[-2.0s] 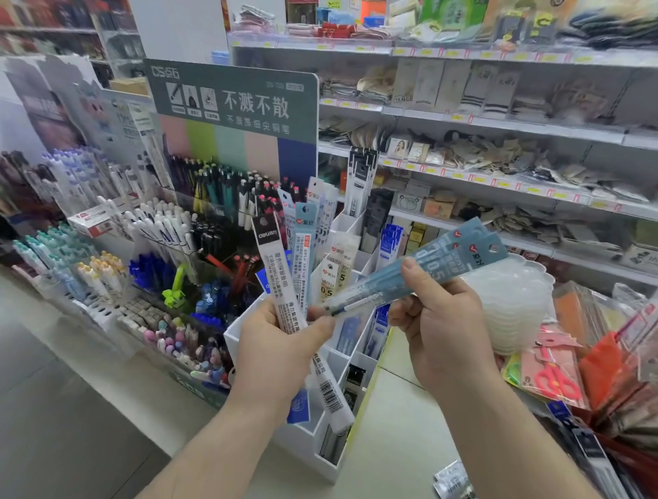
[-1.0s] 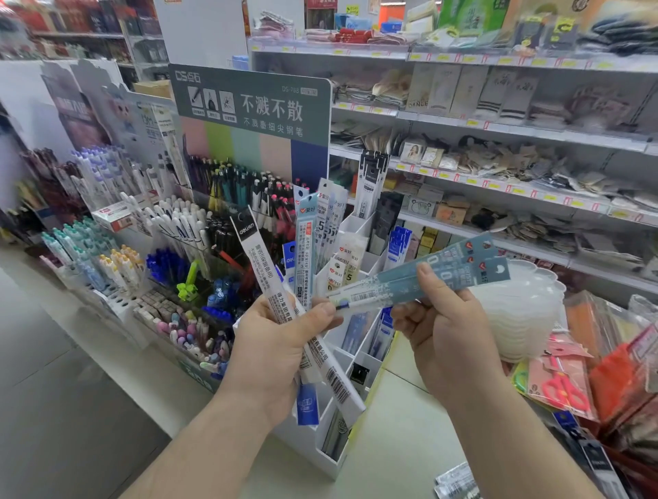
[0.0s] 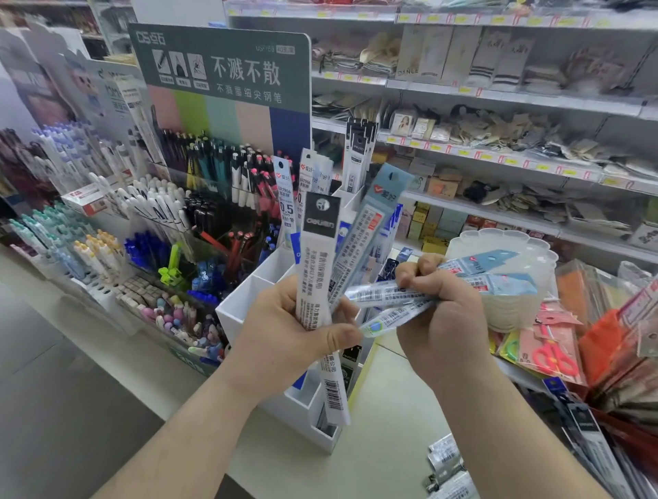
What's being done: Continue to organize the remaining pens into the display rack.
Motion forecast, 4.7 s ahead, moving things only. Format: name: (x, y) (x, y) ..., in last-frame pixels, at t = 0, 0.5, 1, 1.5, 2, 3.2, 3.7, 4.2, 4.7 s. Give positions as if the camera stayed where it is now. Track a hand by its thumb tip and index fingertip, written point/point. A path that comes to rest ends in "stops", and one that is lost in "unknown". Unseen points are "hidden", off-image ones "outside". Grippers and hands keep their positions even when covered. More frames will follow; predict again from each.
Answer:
bunch of teal refill packs: (437, 288) (446, 285) (445, 284) (436, 282) (443, 286) (431, 300) (422, 302) (413, 296) (387, 258)
white refill pack with black top: (320, 307) (330, 304) (348, 309) (346, 314) (351, 313) (330, 323) (352, 336) (355, 341) (296, 328)
single teal refill pack: (362, 239) (374, 236) (402, 252) (384, 268) (387, 265) (368, 280) (391, 287) (394, 294) (350, 256)
blue and white refill packs: (297, 298) (317, 289) (335, 281) (328, 316) (331, 316) (314, 360) (319, 357) (332, 360) (289, 357)
left hand: (369, 335)/(356, 307) (367, 321)/(366, 309) (377, 329)/(376, 318) (383, 337)/(380, 300) (387, 323)/(386, 295) (369, 334)/(363, 320) (384, 335)/(382, 320) (401, 368)/(390, 331) (347, 343)/(323, 322)
right hand: (410, 291)/(428, 273) (423, 255)/(435, 254) (415, 252)/(417, 259) (398, 255)/(394, 253) (402, 257)/(400, 253) (414, 297)/(380, 270) (396, 288)/(406, 293) (411, 245)/(383, 256) (406, 254)/(369, 254)

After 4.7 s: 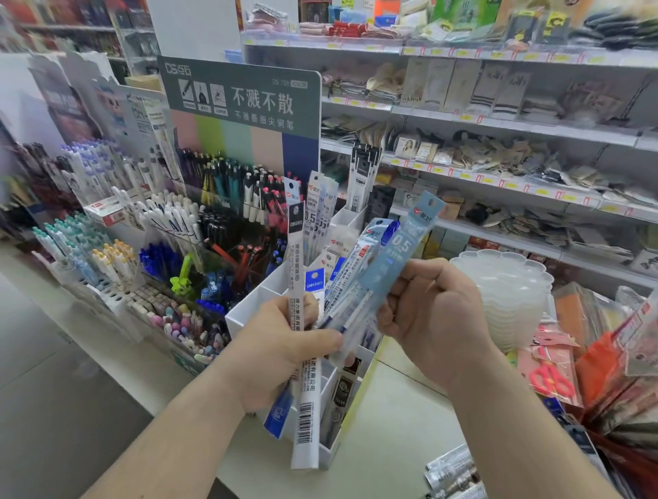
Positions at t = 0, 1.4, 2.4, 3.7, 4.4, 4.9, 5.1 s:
bunch of teal refill packs: (386, 273) (408, 263) (357, 276) stops
white refill pack with black top: (300, 334) (236, 270) (307, 291) (285, 283) (324, 317) (335, 298) (391, 319)
single teal refill pack: (352, 270) (246, 216) (342, 232) (368, 293) hidden hidden hidden
blue and white refill packs: (293, 360) (229, 298) (315, 285) (297, 277) (343, 307) (399, 326) (425, 292)
left hand: (347, 350)/(325, 329) (267, 277)/(254, 274) (341, 297)/(330, 301) (314, 289)/(307, 292) (349, 335)/(340, 324) (363, 317)/(364, 332) (407, 350)/(386, 337)
right hand: (403, 270)/(369, 269) (389, 273)/(391, 276) (355, 262)/(356, 264) (355, 304)/(363, 309) (349, 289)/(347, 310) (413, 285)/(410, 298) (421, 303)/(410, 305)

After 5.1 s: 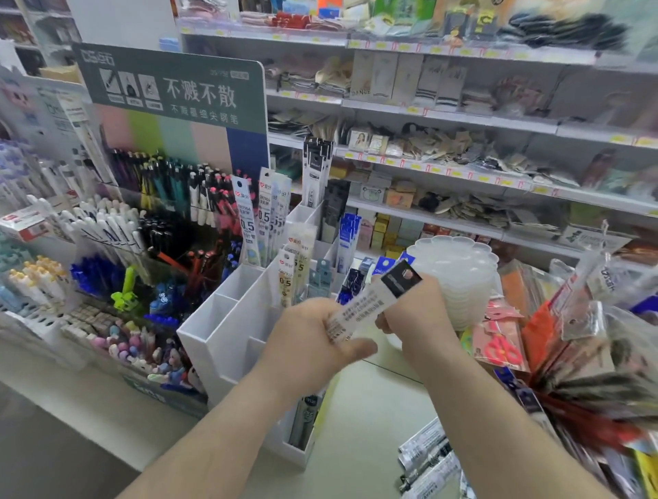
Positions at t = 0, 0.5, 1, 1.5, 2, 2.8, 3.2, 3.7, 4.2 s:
white refill pack with black top: (355, 314) (328, 312) (312, 287) (314, 288) (296, 281) (289, 287) (299, 289) (332, 206) (321, 169)
blue and white refill packs: (386, 283) (363, 313) (341, 305) (357, 310) (378, 276) (345, 243) stops
left hand: (371, 342)/(351, 332) (364, 327)/(355, 314) (343, 306)/(347, 295) (339, 303)/(347, 307) (322, 305)/(323, 301) (302, 292)/(323, 290) (308, 282)/(339, 291) (311, 259)/(322, 257) (301, 268)/(306, 263)
right hand: (382, 294)/(372, 297) (360, 294)/(362, 300) (387, 290)/(365, 293) (359, 296)/(355, 286) (378, 269)/(380, 268) (342, 257)/(343, 260) (350, 252)/(344, 254) (339, 192)/(345, 201) (325, 156)/(328, 175)

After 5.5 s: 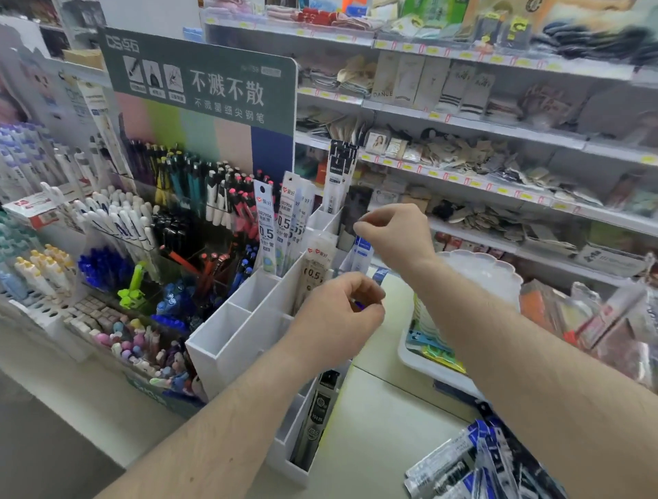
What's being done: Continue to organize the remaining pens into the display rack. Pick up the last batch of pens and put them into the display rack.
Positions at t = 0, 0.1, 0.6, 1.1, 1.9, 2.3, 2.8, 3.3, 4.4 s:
bunch of assorted refill packs: hidden hidden (442, 486) (442, 486) (385, 455) (405, 447) (404, 460) (401, 399) (388, 385)
dark blue refill pack: hidden hidden hidden hidden hidden outside outside outside (391, 438)
left hand: (382, 308)/(387, 302) (396, 320)/(399, 308) (446, 446)/(456, 423) outside/(471, 483) (395, 457)/(383, 420) (433, 447)/(384, 422) (411, 474)/(389, 426) (411, 422)/(403, 387) (402, 422)/(398, 383)
right hand: (358, 223)/(353, 224) (369, 254)/(365, 254) (458, 414)/(456, 422) outside outside/(461, 458) (480, 495)/(482, 482) (485, 492)/(492, 486) outside/(448, 495) (401, 437)/(397, 434)

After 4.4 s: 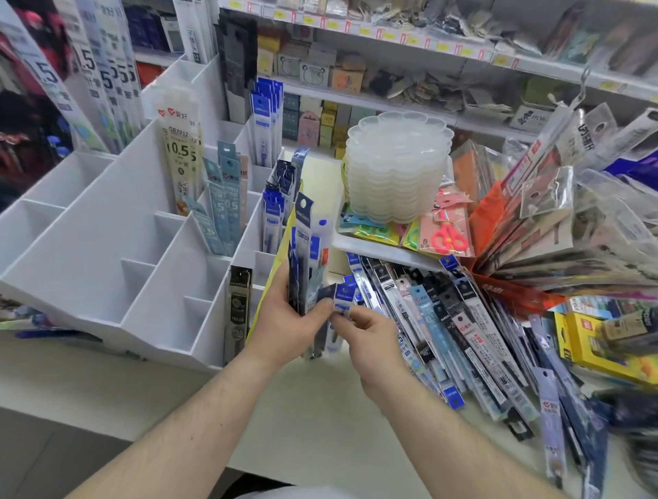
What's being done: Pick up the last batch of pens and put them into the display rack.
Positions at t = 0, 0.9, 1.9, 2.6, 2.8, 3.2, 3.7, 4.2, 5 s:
bunch of assorted refill packs: (304, 270) (297, 307) (152, 201) (169, 230) (171, 228) (182, 223) (175, 206) (164, 206) (215, 215)
clear refill pack with blue top: (337, 314) (350, 292) (327, 187) (273, 219) (266, 218) stops
dark blue refill pack: (323, 319) (325, 300) (185, 167) (194, 200) (200, 201) (215, 192) (309, 138) (282, 161) (282, 161)
green refill pack: hidden (299, 287) (106, 132) (130, 172) (138, 172) (156, 170) (130, 158) (117, 152) (262, 162)
white 0.5 refill pack with red label: hidden hidden hidden hidden hidden hidden (190, 157) (190, 152) (257, 188)
left hand: (326, 303)/(318, 266) (325, 305)/(327, 284) (193, 177)/(184, 144) (202, 202)/(200, 172) (210, 203)/(211, 175) (221, 198)/(226, 177) (218, 193)/(205, 173) (227, 190)/(213, 170) (259, 212)/(268, 188)
right hand: (330, 316)/(323, 315) (350, 300)/(338, 305) (336, 188)/(323, 198) (274, 237)/(273, 249) (292, 208)/(289, 218) (236, 209)/(232, 205) (316, 154)/(317, 153) (311, 182)/(309, 174) (278, 159)/(265, 158)

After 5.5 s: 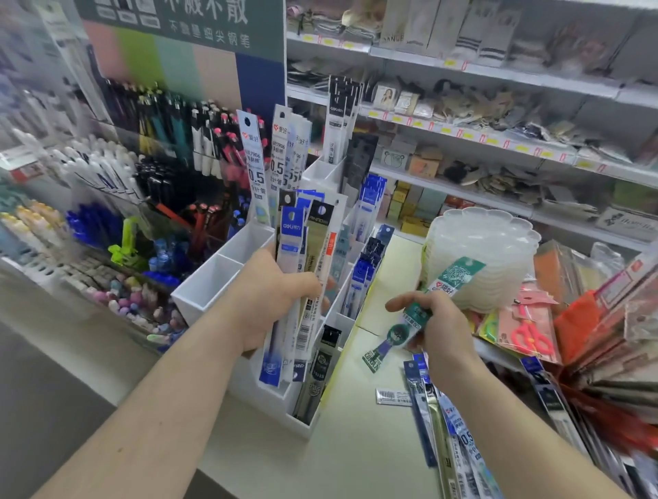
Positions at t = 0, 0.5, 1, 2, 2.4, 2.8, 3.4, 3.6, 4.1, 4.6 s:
bunch of assorted refill packs: (296, 290) (268, 271) (277, 282) (320, 302) (329, 294) (343, 301) (355, 333) (351, 338) (363, 346) (349, 325)
green refill pack: (424, 312) (359, 299) (354, 292) (322, 304) (305, 310) stops
white 0.5 refill pack with red label: (324, 268) (299, 252) (308, 266) (357, 285) (399, 272) (413, 269) (434, 276) (456, 270) (439, 281) (429, 310)
gold refill pack with black top: (311, 257) (288, 230) (298, 244) (341, 277) (350, 274) (365, 280) (388, 306) (404, 311) (405, 308) (384, 288)
left hand: (320, 291)/(334, 262) (291, 265)/(306, 237) (302, 274)/(310, 244) (354, 288)/(356, 271) (364, 270)/(362, 267) (389, 264)/(369, 267) (386, 312)/(388, 297) (388, 321)/(388, 309) (411, 320)/(405, 318) (393, 309)/(377, 284)
right hand: (418, 301)/(387, 309) (339, 300)/(352, 310) (343, 284)/(344, 294) (339, 311)/(348, 276) (384, 284)/(382, 278) (366, 283)/(372, 284) (386, 302)/(391, 309) (407, 298)/(414, 307) (402, 293)/(396, 300) (422, 292)/(383, 306)

